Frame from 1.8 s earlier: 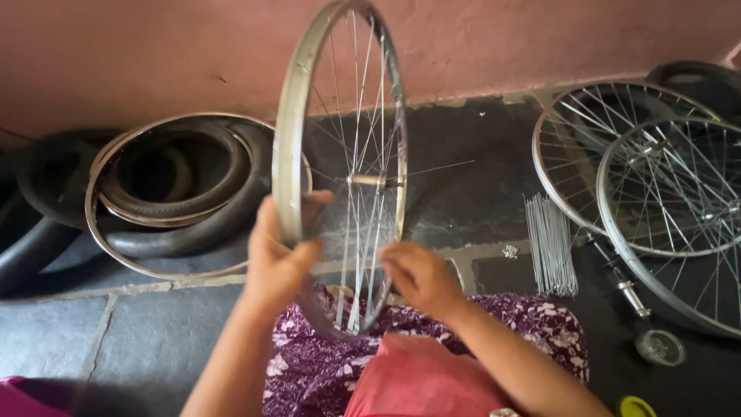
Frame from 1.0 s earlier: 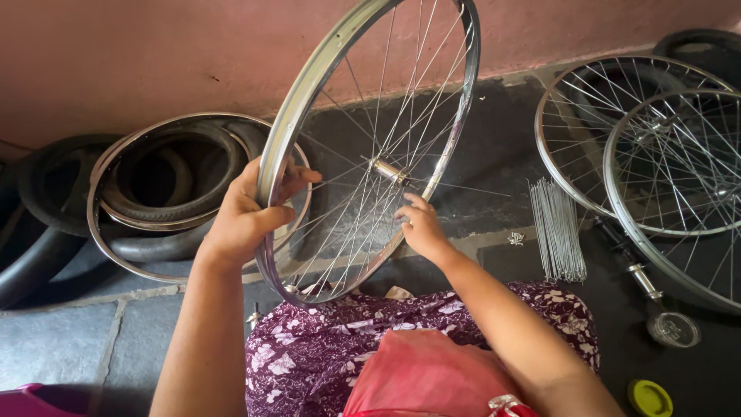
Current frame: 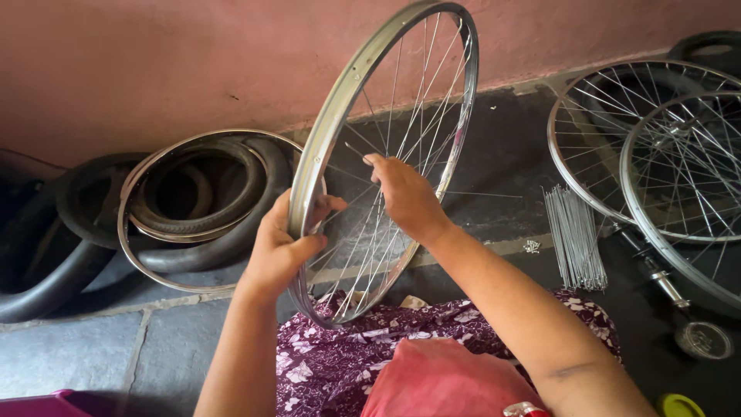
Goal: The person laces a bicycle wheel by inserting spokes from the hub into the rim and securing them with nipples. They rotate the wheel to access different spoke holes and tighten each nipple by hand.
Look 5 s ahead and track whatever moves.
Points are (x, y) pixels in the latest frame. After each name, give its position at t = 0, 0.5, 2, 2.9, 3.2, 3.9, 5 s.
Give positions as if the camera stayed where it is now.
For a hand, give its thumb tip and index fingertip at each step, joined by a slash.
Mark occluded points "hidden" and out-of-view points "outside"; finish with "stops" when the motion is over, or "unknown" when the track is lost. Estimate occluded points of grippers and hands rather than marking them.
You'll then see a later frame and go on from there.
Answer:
partly laced bicycle wheel: (386, 171) (392, 178) (393, 181) (380, 192) (376, 181) (374, 163) (403, 187)
left hand: (323, 241)/(325, 189) (338, 265)/(345, 221) (372, 238)/(359, 181) (325, 329)/(335, 290) (315, 295)/(327, 256) (294, 228)/(311, 183) (460, 255)/(471, 230)
right hand: (383, 180)/(367, 157) (380, 173)/(399, 186) (405, 208)/(414, 193) (469, 255)/(467, 249) (546, 253)/(544, 245) (535, 252)/(539, 246) (458, 336)/(455, 330)

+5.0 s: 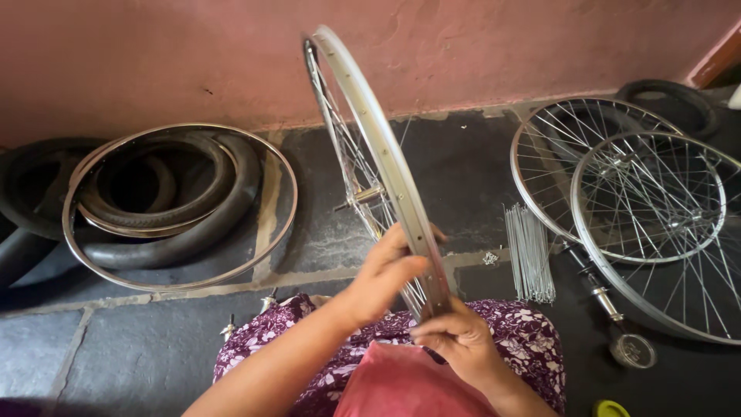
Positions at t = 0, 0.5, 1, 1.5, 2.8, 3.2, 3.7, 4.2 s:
partly laced bicycle wheel: (373, 192) (377, 194) (380, 200) (385, 193) (379, 201) (357, 202) (325, 219) (351, 238)
left hand: (422, 261)/(434, 237) (424, 258)/(430, 259) (427, 272)/(435, 276) (416, 239)/(423, 233) (317, 303)/(328, 255) (275, 317)/(281, 264) (183, 410)/(185, 379) (198, 410)/(200, 377)
right hand: (417, 341)/(414, 334) (412, 360)/(411, 352) (416, 375)/(414, 369) (407, 359)/(408, 351) (449, 284)/(446, 282) (448, 270)/(445, 266) (424, 236)/(432, 223) (432, 226)/(438, 226)

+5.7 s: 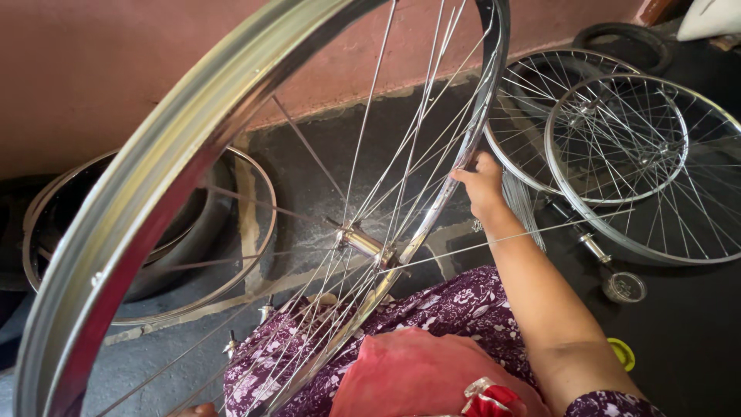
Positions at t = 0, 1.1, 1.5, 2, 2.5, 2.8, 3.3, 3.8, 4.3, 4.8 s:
partly laced bicycle wheel: (342, 232) (349, 237) (365, 233) (366, 238) (355, 231) (355, 232) (353, 218) (364, 201) (380, 179) (423, 166)
left hand: outside/(205, 388) outside/(177, 398) outside/(173, 385) outside/(184, 394) outside/(167, 408) outside (211, 409)/(200, 391) (274, 333)/(267, 293) (321, 238)/(322, 186) (463, 218)/(444, 176)
right hand: (454, 170)/(459, 155) (465, 182)/(469, 184) (418, 257)/(421, 255) (417, 261)/(416, 255) (424, 242)/(428, 236) (424, 241)/(427, 236) (412, 260)/(411, 261) (417, 254)/(415, 253) (429, 246)/(425, 242) (442, 327)/(439, 319)

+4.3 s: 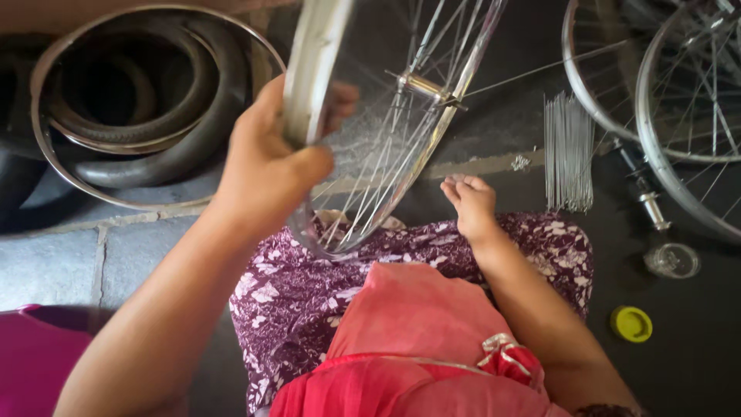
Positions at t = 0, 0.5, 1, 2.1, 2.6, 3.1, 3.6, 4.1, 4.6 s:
partly laced bicycle wheel: (408, 87) (470, 76) (465, 78) (407, 92) (397, 95) (395, 94) stops
small metal spoke nipple: hidden hidden hidden (547, 185) (482, 138) (474, 138) (476, 136) hidden hidden
left hand: (322, 156)/(330, 86) (508, 156)/(497, 94) (489, 143)/(501, 135) (475, 137)/(486, 132) (470, 136)/(480, 129) (465, 138)/(475, 131) (466, 137)/(479, 130) (455, 144)/(473, 130) (447, 151)/(466, 133)
right hand: (457, 177)/(453, 172) (449, 274)/(448, 265) (447, 266)/(440, 259) (551, 194)/(561, 172) (487, 146)/(489, 135) (481, 143)/(479, 134) (483, 144)/(479, 132) (480, 175)/(461, 148) (473, 198)/(459, 177)

